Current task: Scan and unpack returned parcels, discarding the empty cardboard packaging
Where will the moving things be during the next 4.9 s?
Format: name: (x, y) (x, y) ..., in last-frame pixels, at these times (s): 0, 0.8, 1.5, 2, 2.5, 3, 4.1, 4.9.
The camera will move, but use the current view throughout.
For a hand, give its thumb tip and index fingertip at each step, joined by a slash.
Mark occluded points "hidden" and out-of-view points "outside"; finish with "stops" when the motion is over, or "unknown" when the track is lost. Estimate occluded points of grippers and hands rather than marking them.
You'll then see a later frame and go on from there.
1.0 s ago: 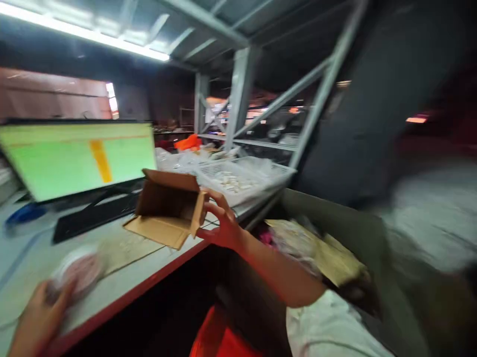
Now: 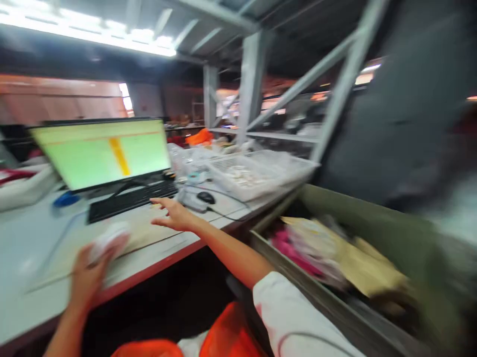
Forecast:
round pink and white case: (110, 243) (125, 245) (125, 250) (103, 242) (123, 241) (115, 246) (94, 245) (110, 243)
clear plastic wrapper: (110, 241) (125, 244) (125, 247) hidden hidden hidden hidden hidden
left hand: (124, 238)/(118, 236) (121, 258)/(115, 238) (123, 256)/(108, 239) (101, 249)/(97, 247) (116, 248)/(111, 235) (119, 253)/(111, 232) (93, 249)/(79, 243) (101, 244)/(103, 241)
right hand: (151, 222)/(149, 200) (129, 241)/(124, 233) (135, 234)/(140, 237) unknown

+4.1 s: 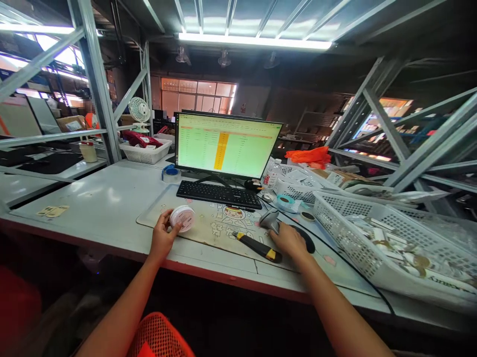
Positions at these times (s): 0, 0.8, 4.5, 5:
round pink and white case: (182, 218) (191, 223) hidden hidden
left hand: (182, 221)/(174, 209) (187, 221)/(185, 217) unknown
right hand: (271, 229)/(278, 229) (227, 203)/(234, 201) unknown

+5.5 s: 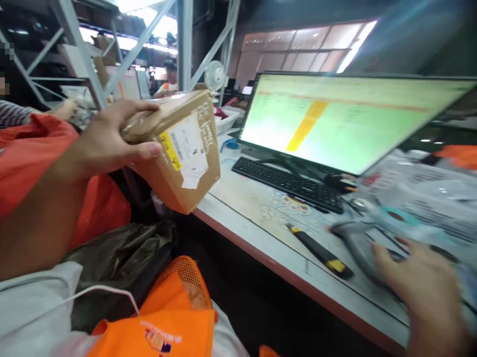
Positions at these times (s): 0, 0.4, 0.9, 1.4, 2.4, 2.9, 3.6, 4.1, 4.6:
grey barcode scanner: (363, 248) (370, 239) (354, 248) (369, 238) (377, 239) stops
black and yellow utility knife: (319, 251) (319, 251) (319, 251) (319, 251) (319, 251) (310, 231) (323, 204) (327, 228) (344, 247)
taped cardboard parcel with labels: (177, 149) (249, 181) (241, 180) (235, 180) (235, 179) (239, 190) stops
left hand: (164, 147)/(158, 111) (253, 183)/(260, 152) unknown
right hand: (370, 242)/(377, 236) (351, 246)/(369, 243) (343, 279)/(332, 260) (350, 242)/(368, 240) (301, 194)/(305, 192) (299, 234)/(296, 225) (285, 176)/(289, 183) (287, 191)/(291, 202) (318, 206)/(314, 212)

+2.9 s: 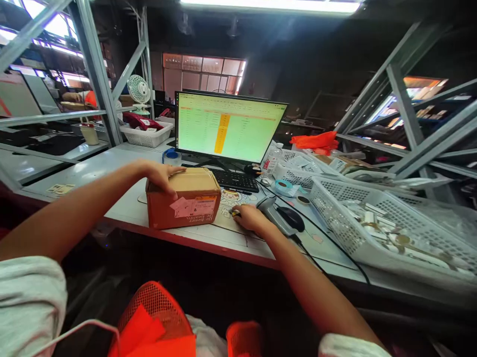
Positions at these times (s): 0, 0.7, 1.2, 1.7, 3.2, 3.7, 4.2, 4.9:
black and yellow utility knife: (240, 214) (239, 193) (242, 211) (257, 219) hidden (271, 180) (237, 209) (234, 213)
taped cardboard parcel with labels: (183, 197) (183, 194) (182, 197) (177, 199) (200, 215) (200, 208) (188, 204) (192, 198)
left hand: (173, 176)/(176, 165) (167, 168)/(166, 162) (164, 170)/(166, 164) (173, 215)/(152, 200) (207, 213)/(204, 201) (206, 213)/(204, 202) (189, 207)/(188, 198) (190, 209)/(188, 199)
right hand: (236, 218)/(233, 212) (216, 176)/(219, 181) (218, 188)/(222, 197) (241, 193)/(239, 199) (175, 179)/(179, 181) (238, 195)/(241, 201) (235, 205)/(235, 209) (207, 159)/(213, 166)

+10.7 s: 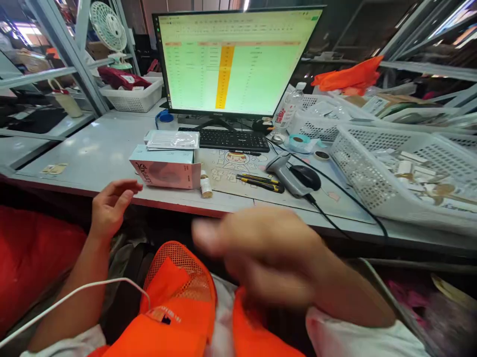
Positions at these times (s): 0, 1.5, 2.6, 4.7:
grey barcode scanner: (286, 175) (280, 154) (242, 194) (304, 182)
light blue and pink product box: (164, 169) (164, 169) (201, 208) hidden
light blue and pink product box: (174, 145) (174, 145) (174, 145) (169, 154)
left hand: (132, 189)/(135, 182) (206, 175)/(208, 162) (177, 220)/(170, 207) (164, 161)/(158, 145)

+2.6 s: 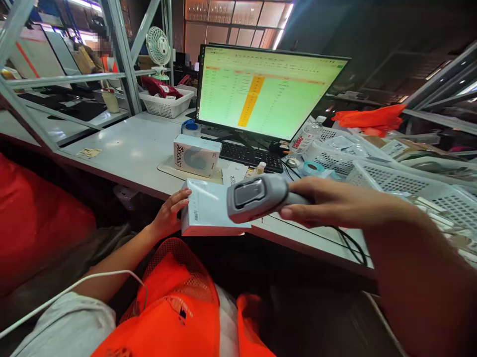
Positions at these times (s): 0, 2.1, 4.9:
grey barcode scanner: (261, 197) (315, 204) (315, 204)
light blue and pink product box: (197, 157) (192, 158) outside
left hand: (190, 215)/(187, 202) (188, 161)/(183, 147) (208, 208)/(210, 197)
right hand: (286, 211)/(295, 211) outside/(473, 232) unknown

